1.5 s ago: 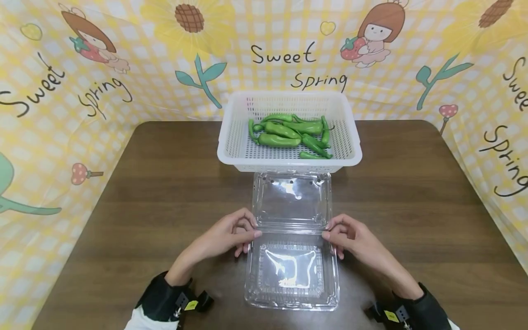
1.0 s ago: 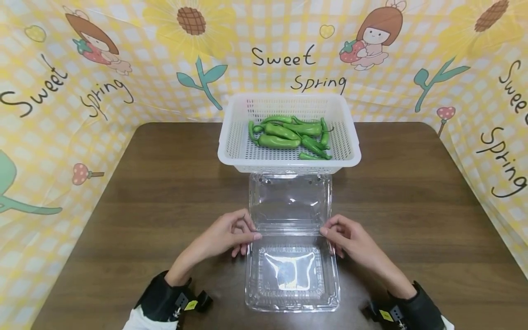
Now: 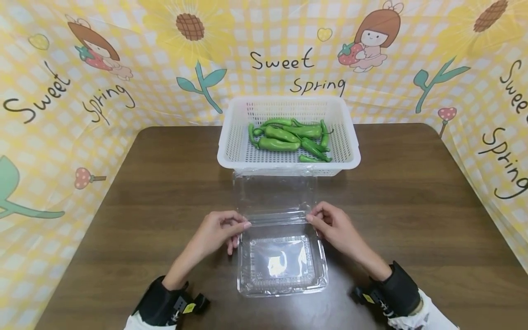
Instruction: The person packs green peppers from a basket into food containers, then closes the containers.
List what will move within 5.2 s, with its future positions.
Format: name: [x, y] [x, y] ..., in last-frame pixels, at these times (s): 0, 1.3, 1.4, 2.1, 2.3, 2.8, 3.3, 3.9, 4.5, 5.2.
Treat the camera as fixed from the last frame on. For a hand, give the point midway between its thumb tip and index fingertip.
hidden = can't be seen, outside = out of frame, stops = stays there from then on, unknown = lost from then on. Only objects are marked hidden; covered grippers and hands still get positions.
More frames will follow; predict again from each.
clear plastic clamshell container: [280, 230] [244, 221] [240, 219] [226, 213] [224, 213] stops
left hand: [242, 225] [210, 216] [206, 217] [196, 213] [193, 213] stops
right hand: [298, 218] [267, 201] [263, 200] [248, 195] [246, 195] [241, 195] [253, 188] [288, 127] [301, 129] [304, 148]

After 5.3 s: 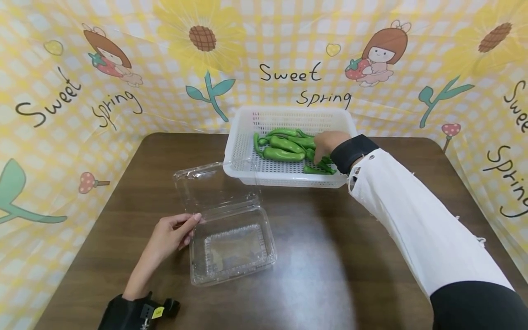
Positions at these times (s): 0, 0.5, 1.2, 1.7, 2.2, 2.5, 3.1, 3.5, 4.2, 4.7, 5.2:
pair of green peppers: [319, 159] [319, 160] [319, 162] [316, 160] [317, 162] [317, 163] [319, 161] [321, 156] [319, 153] [312, 162] [294, 182]
right hand: [310, 158] [308, 156] [303, 157] [300, 155] [303, 159] [304, 160] [303, 158] [306, 153] [300, 151] [293, 162] [275, 183]

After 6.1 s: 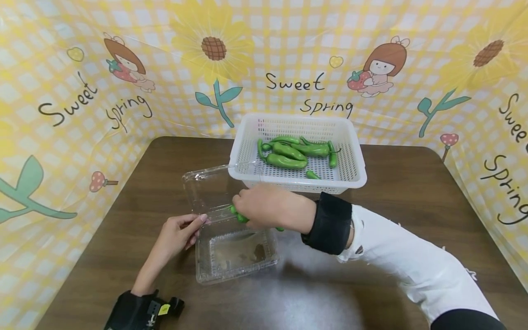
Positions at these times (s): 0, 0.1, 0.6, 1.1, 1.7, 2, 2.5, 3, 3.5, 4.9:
pair of green peppers: [251, 218] [249, 221] [243, 237] [239, 243] [240, 247] [240, 246] [242, 243] stops
right hand: [237, 216] [234, 219] [232, 234] [226, 242] [228, 245] [226, 241] [225, 238] stops

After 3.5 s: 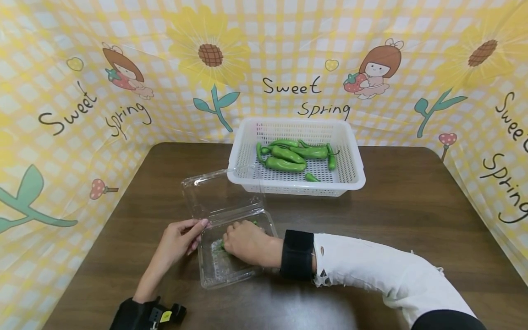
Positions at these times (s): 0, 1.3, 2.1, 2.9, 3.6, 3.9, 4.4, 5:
right hand: [227, 242] [228, 240] [229, 239] [263, 173] [297, 156] [305, 158] [310, 168] [309, 179]

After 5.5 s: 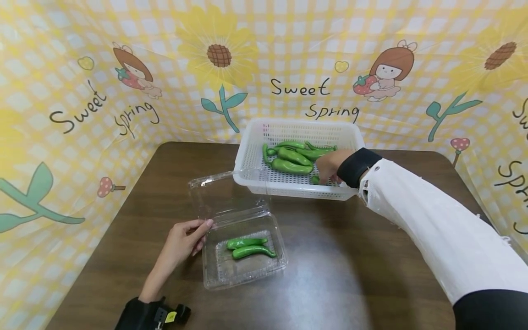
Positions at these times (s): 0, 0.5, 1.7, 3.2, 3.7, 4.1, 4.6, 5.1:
single green pepper: [321, 182] [320, 181] [326, 174] [320, 174] [312, 192] [292, 208] [266, 228] [250, 247]
right hand: [316, 184] [315, 184] [314, 176] [305, 176] [299, 195] [279, 213] [254, 231] [240, 249]

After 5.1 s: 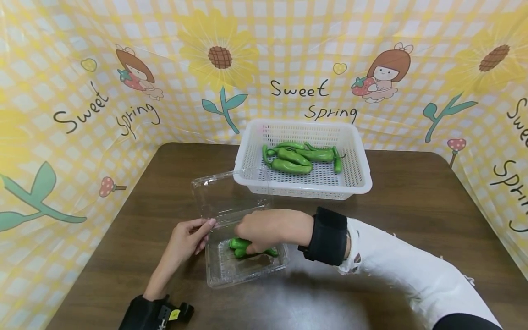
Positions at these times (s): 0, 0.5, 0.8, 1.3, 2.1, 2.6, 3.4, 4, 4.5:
single green pepper: [250, 245] [248, 256] [248, 261] [248, 267] [246, 270] stops
right hand: [241, 247] [239, 256] [238, 260] [238, 265] [236, 267] [237, 267] [234, 258] [232, 235] [249, 192]

